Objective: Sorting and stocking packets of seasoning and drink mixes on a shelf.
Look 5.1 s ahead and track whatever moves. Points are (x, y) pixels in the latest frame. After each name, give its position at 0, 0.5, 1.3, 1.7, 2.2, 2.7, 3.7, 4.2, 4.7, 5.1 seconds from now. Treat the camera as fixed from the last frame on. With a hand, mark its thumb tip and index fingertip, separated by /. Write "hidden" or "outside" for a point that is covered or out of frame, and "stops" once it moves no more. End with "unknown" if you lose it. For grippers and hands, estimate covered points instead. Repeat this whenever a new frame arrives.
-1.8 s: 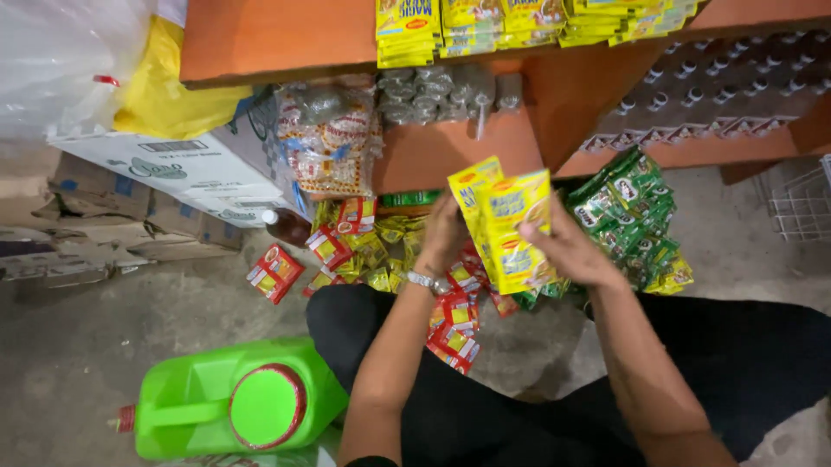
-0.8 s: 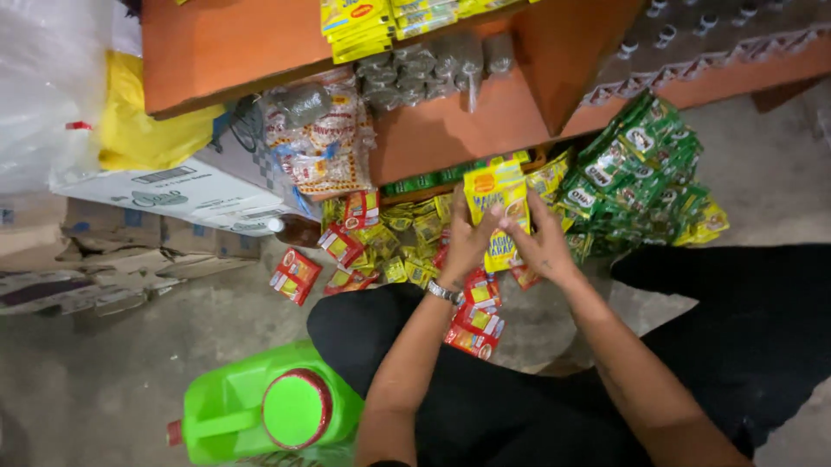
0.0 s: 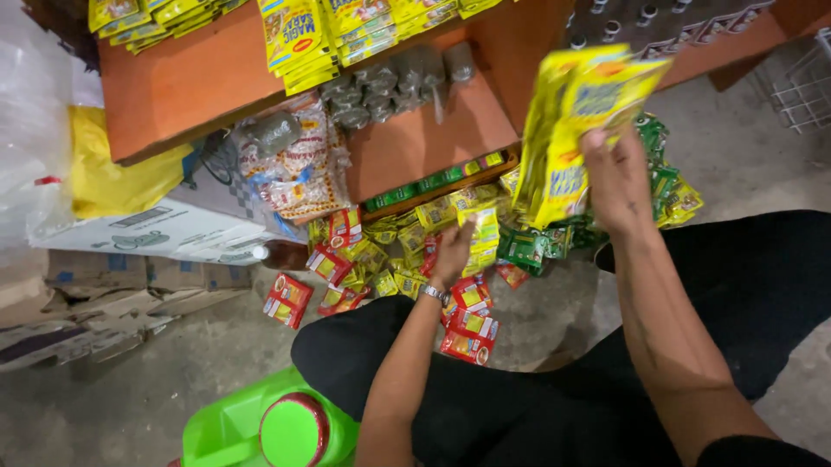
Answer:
yellow Magic Sarap sachet strip: (578, 132) (465, 217) (140, 54) (196, 23) (201, 19) (175, 40) stops
yellow Magic Sarap sachet strip: hidden hidden hidden hidden hidden hidden (528, 201) (515, 188) (412, 222) (304, 209)
left hand: (477, 225)/(485, 228) (420, 206)/(453, 193) (84, 34)/(110, 12) outside (184, 1)/outside (211, 70)/(160, 48) (446, 282)/(445, 267) (460, 250)/(457, 230) (403, 195)/(411, 174) (352, 221)/(366, 188)
right hand: (599, 127)/(590, 111) (466, 201)/(460, 197) (202, 95)/(187, 14) (242, 54)/outside (247, 48)/outside (372, 101)/(346, 55) (532, 208)/(530, 186) (524, 239)/(523, 231) (416, 205)/(416, 204) (266, 198)/(275, 200)

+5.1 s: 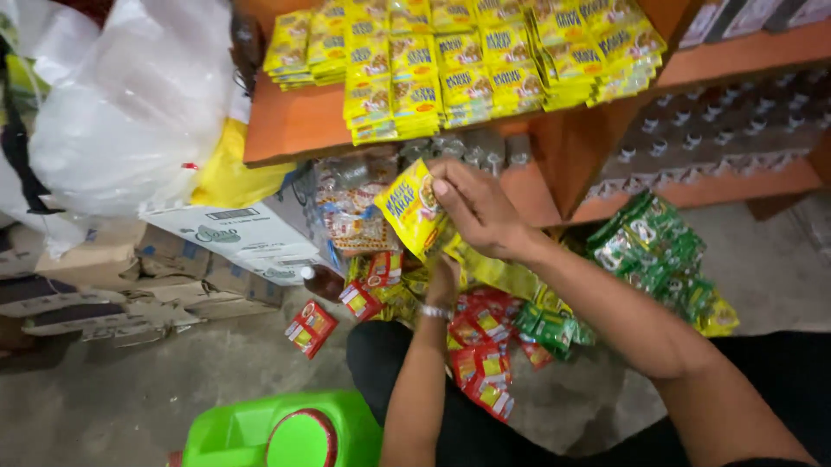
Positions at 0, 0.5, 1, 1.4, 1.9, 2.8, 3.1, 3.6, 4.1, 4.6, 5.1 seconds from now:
yellow Magic Sarap sachet strip: (418, 214) (483, 207) (520, 226) (529, 221) (545, 217) (542, 198) (570, 184) (591, 170) (521, 236) (523, 230) (513, 226)
left hand: (435, 239)/(449, 216) (449, 216)/(468, 198) (507, 231)/(517, 227) (517, 218)/(512, 210) (534, 205)/(532, 200) (535, 234)/(526, 218) (531, 262)/(532, 257) (507, 247)/(502, 262) (476, 227)/(482, 219) (490, 217)/(500, 208) (502, 215)/(499, 204)
right hand: (441, 185)/(438, 190) (509, 177)/(509, 182) (532, 213)/(524, 199) (536, 214)/(533, 209) (553, 211)/(551, 204) (547, 198)/(536, 193) (588, 165)/(583, 148) (611, 159)/(601, 145) (533, 217)/(524, 210) (527, 220)/(524, 200) (522, 223)/(520, 203)

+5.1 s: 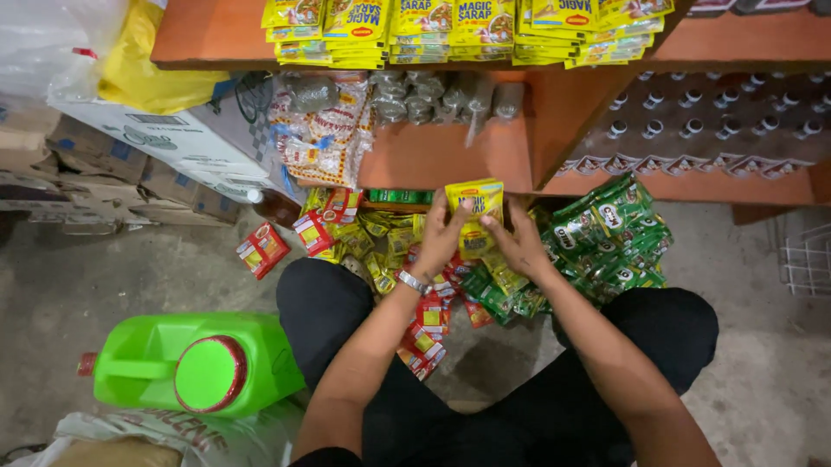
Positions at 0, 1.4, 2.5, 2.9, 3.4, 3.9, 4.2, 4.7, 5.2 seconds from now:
yellow Magic Sarap sachet strip: (475, 217) (491, 217) (558, 174) (593, 160) (498, 210) (467, 213) (449, 175) (286, 79) (292, 8)
left hand: (466, 202)/(466, 187) (450, 208)/(458, 203) (488, 239)/(491, 232) (473, 251)/(470, 244) (442, 201)/(455, 201) (433, 190)/(458, 183) (428, 182)/(423, 159) (231, 75)/(201, 39) outside
right hand: (483, 218)/(489, 192) (501, 204)/(496, 192) (584, 171)/(575, 149) (626, 160)/(614, 136) (528, 191)/(516, 182) (474, 206)/(476, 194) (454, 172)/(452, 154) (322, 24)/outside outside

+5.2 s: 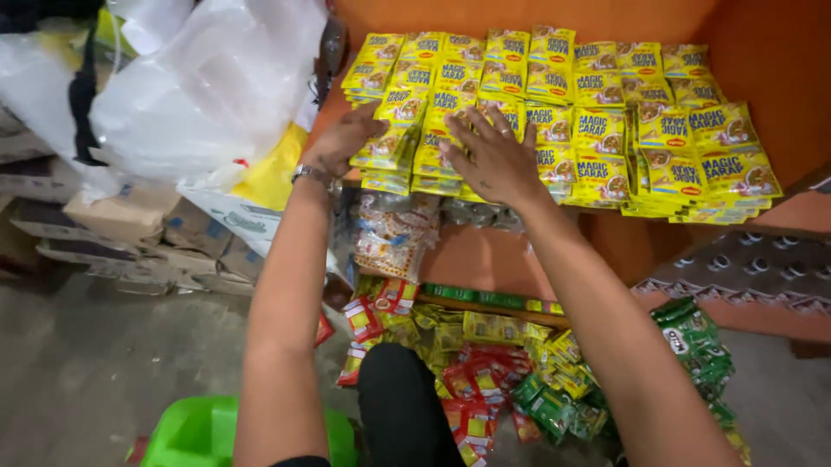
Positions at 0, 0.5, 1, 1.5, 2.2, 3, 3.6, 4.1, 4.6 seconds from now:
yellow Magic Sarap sachet strip: (391, 136) (393, 132) (396, 113) stops
yellow Magic Sarap sachet strip: hidden hidden hidden hidden (584, 343) (653, 299) (648, 337) (677, 350) (664, 340)
left hand: (386, 122)/(394, 107) (408, 112)/(394, 96) (540, 297)/(544, 267) (567, 387)/(568, 369) (612, 379)/(612, 354) (640, 301)/(644, 300) (626, 360)/(626, 347) (663, 326)/(652, 326) (661, 318)/(641, 296)
right hand: (445, 149)/(454, 116) (447, 140)/(457, 106) (572, 283)/(575, 269) (593, 398)/(595, 405) (568, 350)/(574, 348) (700, 296)/(705, 287) (667, 320)/(648, 306) (670, 346)/(668, 332) (667, 329)/(668, 322)

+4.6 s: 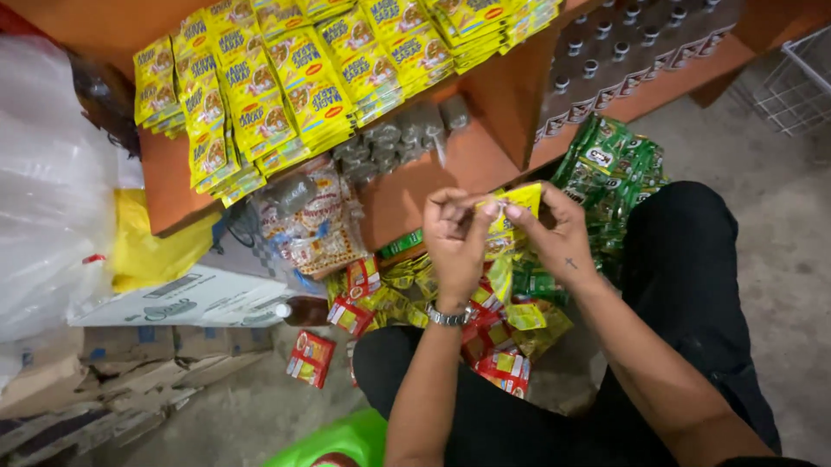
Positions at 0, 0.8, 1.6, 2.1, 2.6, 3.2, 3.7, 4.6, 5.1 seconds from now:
yellow Magic Sarap sachet strip: (509, 223) (512, 82) (457, 239) (445, 246) (443, 231) (478, 127) (484, 149) (445, 253) (444, 255)
left hand: (491, 209)/(468, 200) (498, 235)/(498, 227) (402, 245)/(404, 224) (408, 248)/(423, 228) (427, 237)/(426, 219) (479, 249)/(483, 239) (429, 226)/(430, 245) (372, 225)/(368, 212) (381, 227)/(376, 214)
right hand: (510, 211)/(511, 204) (524, 71)/(520, 52) (474, 231)/(466, 215) (444, 244)/(452, 214) (451, 235)/(455, 213) (497, 92)/(494, 68) (508, 124)/(497, 117) (469, 251)/(464, 244) (463, 256)/(460, 238)

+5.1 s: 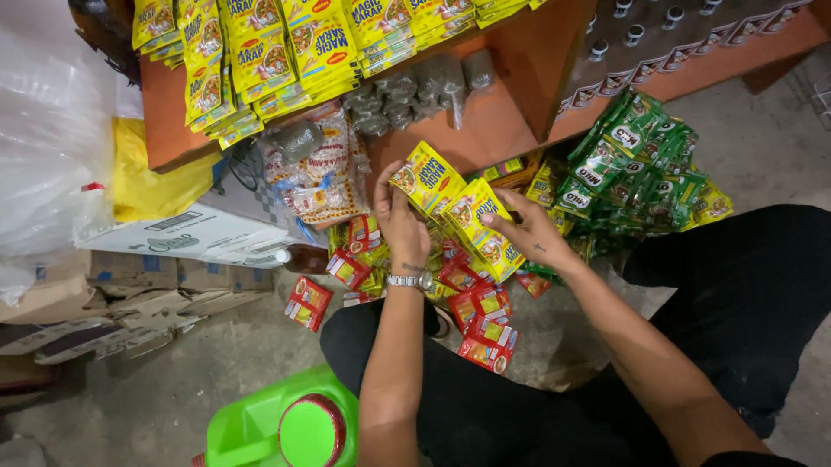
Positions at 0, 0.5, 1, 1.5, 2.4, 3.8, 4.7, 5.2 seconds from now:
yellow Magic Sarap sachet strip: (465, 214) (491, 236) (525, 183) (565, 119) (489, 203) (194, 148) (190, 84) (156, 84)
left hand: (401, 180)/(397, 165) (425, 181)/(425, 163) (488, 199)/(495, 190) (508, 219)/(516, 210) (439, 182)/(469, 171) (140, 140)/(113, 119) (175, 77)/(156, 41) (136, 119)/(127, 99)
right hand: (485, 217)/(484, 197) (508, 238)/(487, 214) (531, 172)/(527, 154) (605, 84)/(627, 37) (497, 174)/(482, 161) (212, 73)/(201, 36) (217, 82)/(212, 50) unknown

